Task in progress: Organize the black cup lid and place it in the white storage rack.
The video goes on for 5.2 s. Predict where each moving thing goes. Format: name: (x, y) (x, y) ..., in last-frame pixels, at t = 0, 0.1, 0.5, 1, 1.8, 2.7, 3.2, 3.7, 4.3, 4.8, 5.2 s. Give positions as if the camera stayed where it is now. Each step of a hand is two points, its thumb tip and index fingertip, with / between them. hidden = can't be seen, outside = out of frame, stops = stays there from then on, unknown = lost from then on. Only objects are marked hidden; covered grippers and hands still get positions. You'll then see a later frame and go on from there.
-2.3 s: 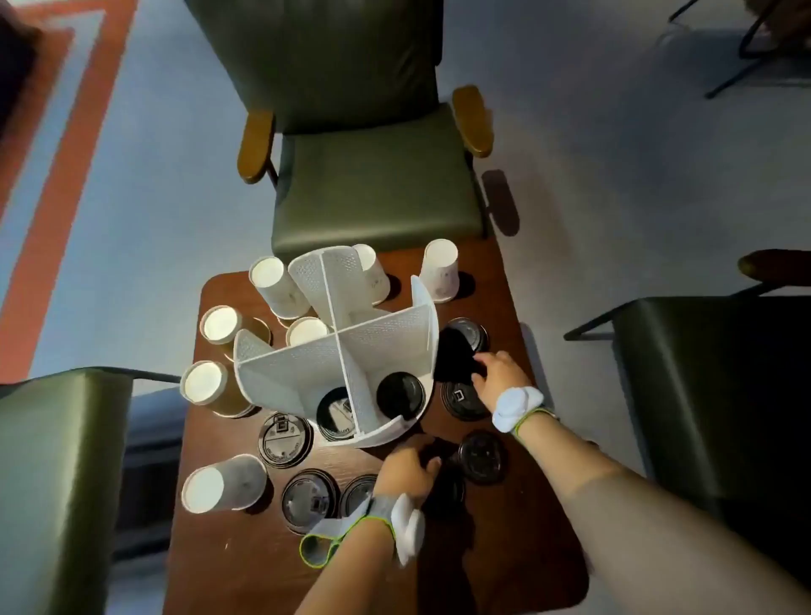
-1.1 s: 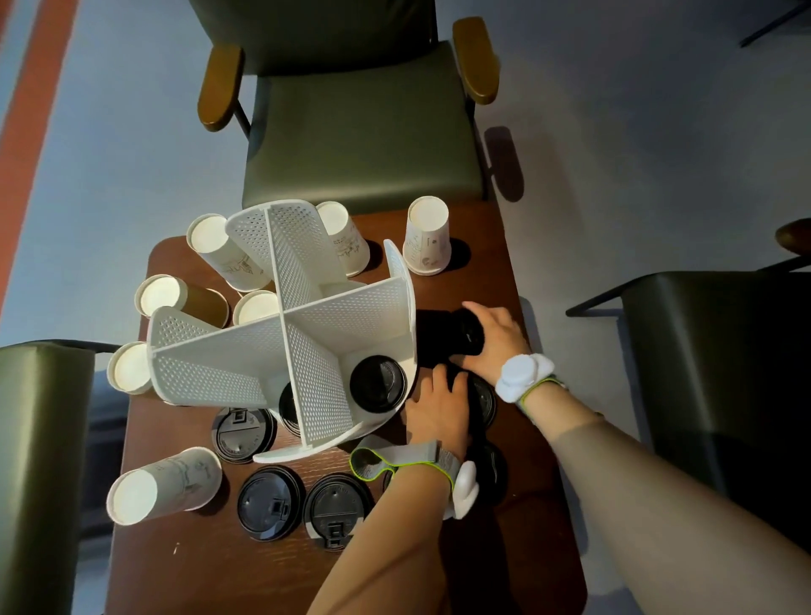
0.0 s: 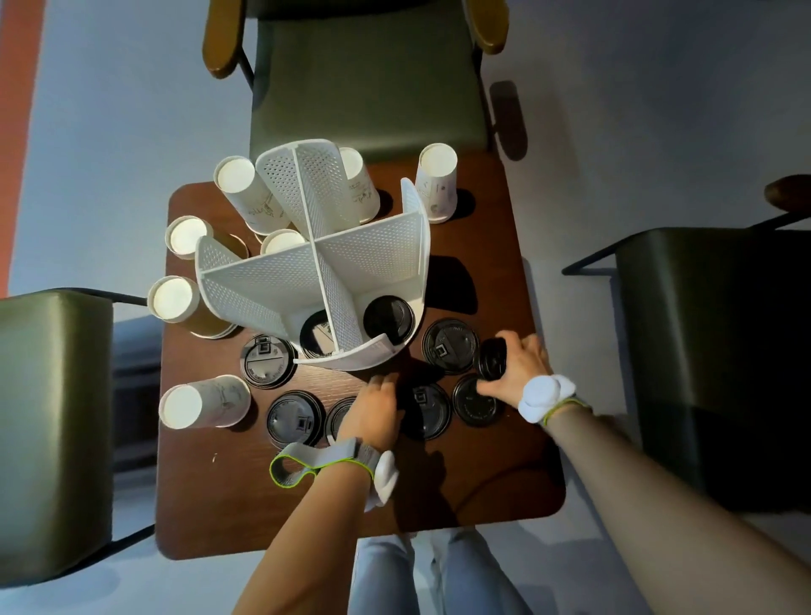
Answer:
small black cup lid: (494, 359) (486, 376) (467, 400) (451, 406) (342, 424) (303, 408) (247, 368) (257, 365) (263, 408) (333, 424) (414, 424)
small black cup lid: (295, 420) (295, 420) (295, 420) (301, 416) (290, 429) (305, 405) hidden hidden hidden hidden hidden
black cup lid with tab: (267, 359) (267, 359) (267, 359) (267, 359) (267, 359) (267, 359) (254, 368) (262, 367) (266, 410) hidden hidden
left hand: (400, 408)/(395, 366) (387, 414)/(387, 374) (372, 420)/(371, 386) (288, 423)/(295, 393) (290, 443)/(281, 419) (296, 401)/(298, 401) (240, 402)/(240, 430) (253, 396)/(261, 411) (255, 413)/(261, 419) (306, 419)/(321, 408) (386, 434)/(385, 437)
right hand: (476, 387)/(499, 337) (469, 405)/(492, 357) (463, 432)/(468, 373) (444, 439)/(463, 383) (337, 457)/(348, 395) (289, 440)/(310, 375) (247, 400)/(244, 341) (263, 370)/(256, 333) (257, 435)/(280, 381) (341, 414)/(351, 392) (383, 449)/(423, 412)

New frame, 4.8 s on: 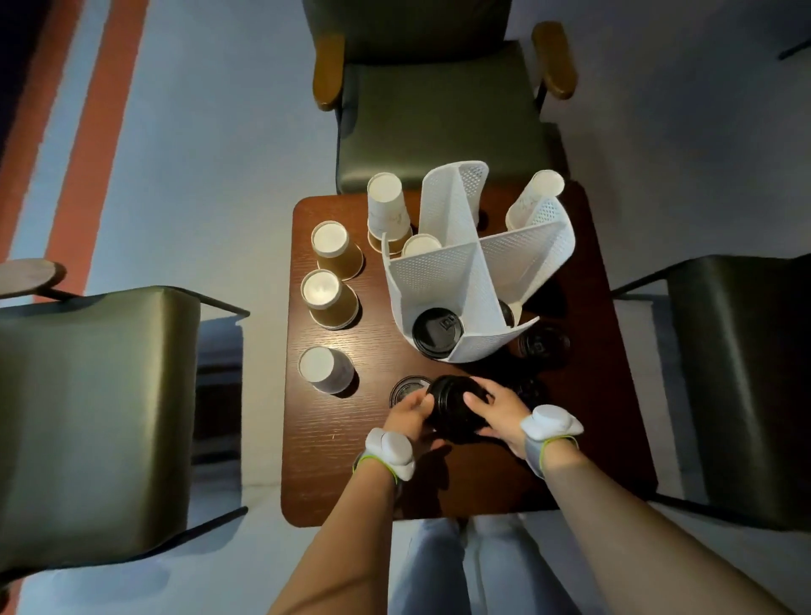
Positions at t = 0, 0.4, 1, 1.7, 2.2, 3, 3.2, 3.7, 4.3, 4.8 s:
small black cup lid: (455, 404) (533, 406) (540, 394) (570, 383) (570, 371) (556, 329) (542, 314) (493, 315) stops
left hand: (434, 398)/(440, 391) (502, 415)/(507, 415) (493, 404)/(505, 409) (499, 399)/(488, 392) (513, 381)/(499, 364) (530, 336)/(520, 339) (512, 330)/(511, 345) (501, 338)/(495, 354) (500, 366)/(486, 366) (473, 395)/(475, 383)
right hand: (463, 396)/(464, 379) (502, 428)/(527, 400) (518, 415)/(539, 386) (538, 393)/(556, 375) (533, 385)/(559, 366) (549, 336)/(537, 328) (539, 325)/(529, 317) (493, 320)/(498, 321) (524, 314)/(523, 322) (530, 353)/(554, 327)

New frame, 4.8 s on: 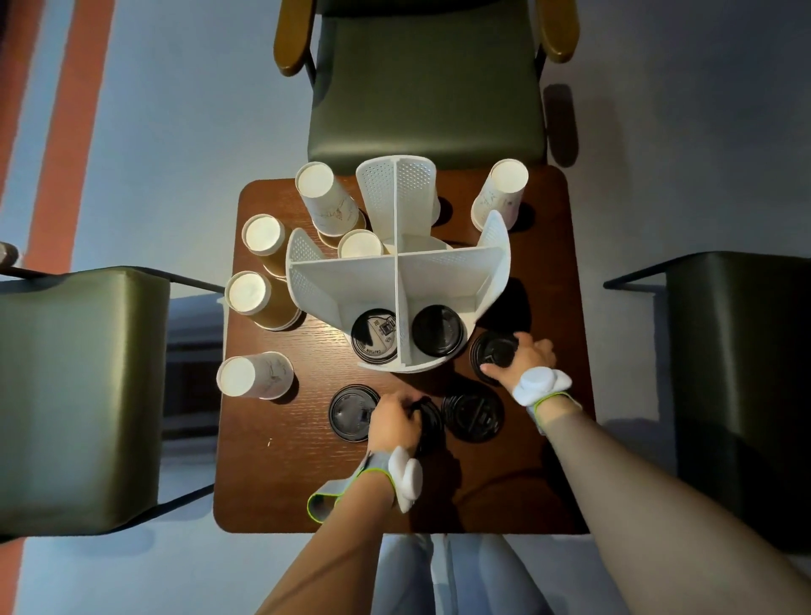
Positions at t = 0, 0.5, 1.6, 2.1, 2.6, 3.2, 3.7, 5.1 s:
large black cup lid: (494, 355) (510, 358) (456, 424) (455, 420) (454, 427) (387, 432) (385, 431) (335, 422)
large black cup lid: (473, 412) (473, 412) (459, 423) hidden hidden hidden hidden hidden
large black cup lid: (418, 421) (418, 421) (418, 421) (418, 421) (418, 421) (390, 428) hidden hidden
left hand: (413, 414)/(419, 399) (419, 417)/(422, 399) (390, 446)/(396, 435) (375, 454)/(381, 438) (343, 438)/(350, 427) (334, 449)/(345, 440) (383, 443)/(378, 433) (327, 424)/(319, 413)
right hand: (482, 370)/(516, 340) (488, 380)/(537, 347) (447, 449)/(451, 388) (454, 447)/(462, 381) (450, 458)/(459, 400) (384, 463)/(394, 402) (396, 447)/(397, 400) (353, 413)/(378, 398)

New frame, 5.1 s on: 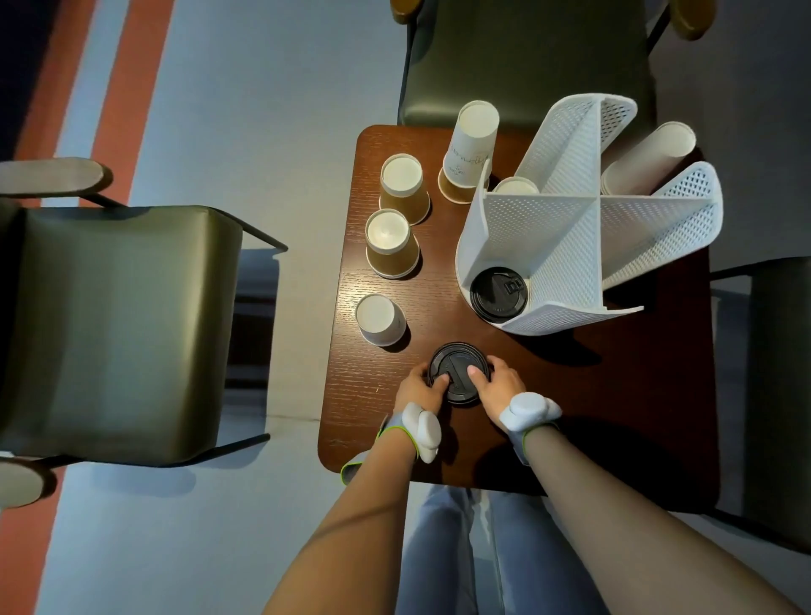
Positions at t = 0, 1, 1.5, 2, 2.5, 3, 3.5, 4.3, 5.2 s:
white storage rack: (585, 218) (585, 218) (579, 217) (563, 225) (555, 225) (556, 230) (560, 227) (573, 220) (584, 213)
large black cup lid: (459, 373) (469, 346) (474, 335) (534, 355) (568, 345) (573, 342) (575, 329) (555, 303) (560, 300)
left hand: (447, 375)/(429, 365) (472, 345)/(441, 363) (485, 345)/(454, 343) (552, 367)/(508, 343) (588, 332)/(555, 329) (570, 320)/(552, 337) (566, 307)/(540, 305) (551, 324)/(482, 282) (564, 332)/(493, 291)
right hand: (470, 368)/(488, 358) (480, 350)/(485, 349) (486, 343)/(513, 318) (554, 345)/(544, 357) (584, 337)/(549, 361) (588, 343)/(542, 357) (582, 330)/(542, 336) (573, 312)/(539, 317) (553, 307)/(558, 324)

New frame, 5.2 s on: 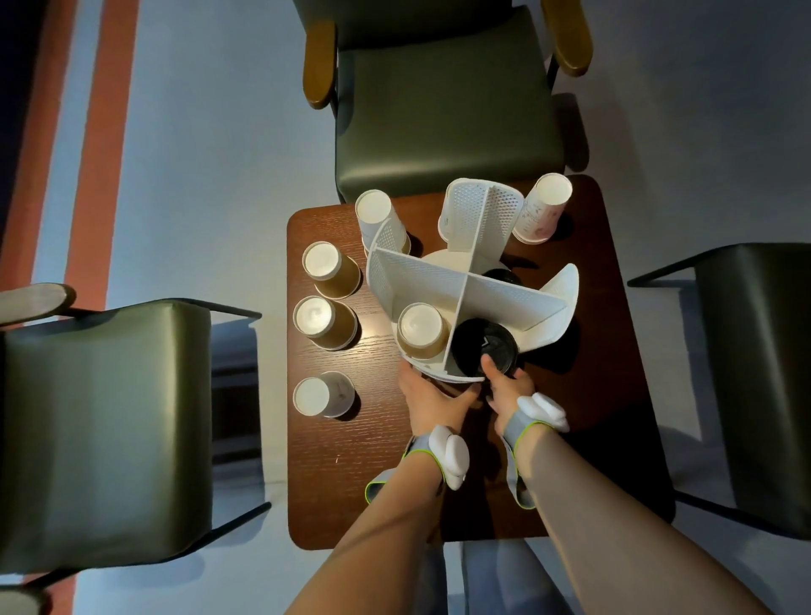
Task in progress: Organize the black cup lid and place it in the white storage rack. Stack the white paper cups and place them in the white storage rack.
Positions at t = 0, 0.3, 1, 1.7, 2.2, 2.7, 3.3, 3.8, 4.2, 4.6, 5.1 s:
white storage rack: (469, 283) (467, 283) (461, 296) (433, 306) (433, 306) (433, 306) (433, 306) (433, 306) (433, 306) (464, 304) (467, 310)
large black cup lid: (485, 349) (491, 342) (503, 322) stops
white paper cup: (323, 396) (323, 396) (323, 396) (323, 396) (326, 395) (378, 389) (362, 391) (310, 345) (309, 231) (458, 130) (551, 179)
left hand: (482, 386)/(418, 354) (462, 391)/(429, 366) (479, 398)/(473, 387) (399, 406)/(394, 396) (310, 416)/(308, 401) (346, 396)/(347, 392) (339, 400)/(347, 421) (299, 354)/(305, 358) (291, 235)/(294, 237) (390, 157)/(404, 153) (405, 189)/(402, 168)
right hand: (480, 356)/(495, 367) (481, 348)/(492, 363) (501, 383)/(508, 363) (420, 411)/(422, 407) (327, 396)/(341, 372) (368, 412)/(383, 378) (345, 401)/(366, 354) (264, 348)/(304, 309) (257, 223)/(300, 177) (441, 96)/(467, 86) (534, 167)/(563, 146)

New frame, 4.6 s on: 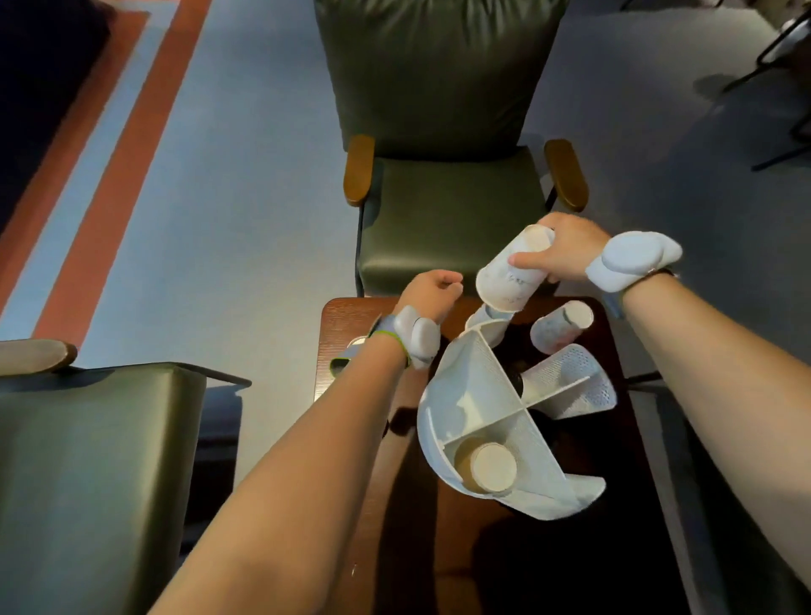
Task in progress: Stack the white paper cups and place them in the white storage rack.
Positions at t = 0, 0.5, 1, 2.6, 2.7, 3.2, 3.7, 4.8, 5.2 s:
white paper cup: (514, 269) (576, 306) (550, 325) (492, 317) (493, 314) (512, 284) (472, 249) (453, 269) (458, 268)
white paper cup: (561, 326) (561, 326) (547, 332) (493, 319) (493, 318) (506, 292) (468, 269) (448, 290) (451, 290)
white paper cup: (489, 323) (489, 323) (489, 323) (487, 329) (487, 329) (495, 307) (461, 284) (443, 306) (445, 305)
left hand: (457, 285)/(465, 280) (455, 304)/(450, 284) (463, 307)/(456, 277) (476, 307)/(474, 313) (478, 309)/(482, 312) (482, 306)/(483, 302) (431, 284)/(424, 274) (435, 335)/(418, 294) (444, 327)/(428, 293)
right hand: (513, 249)/(528, 239) (566, 298)/(588, 283) (543, 327)/(561, 308) (489, 334)/(486, 300) (490, 327)/(490, 296) (505, 285)/(508, 274) (454, 262)/(461, 243) (434, 281)/(444, 261) (441, 280)/(449, 264)

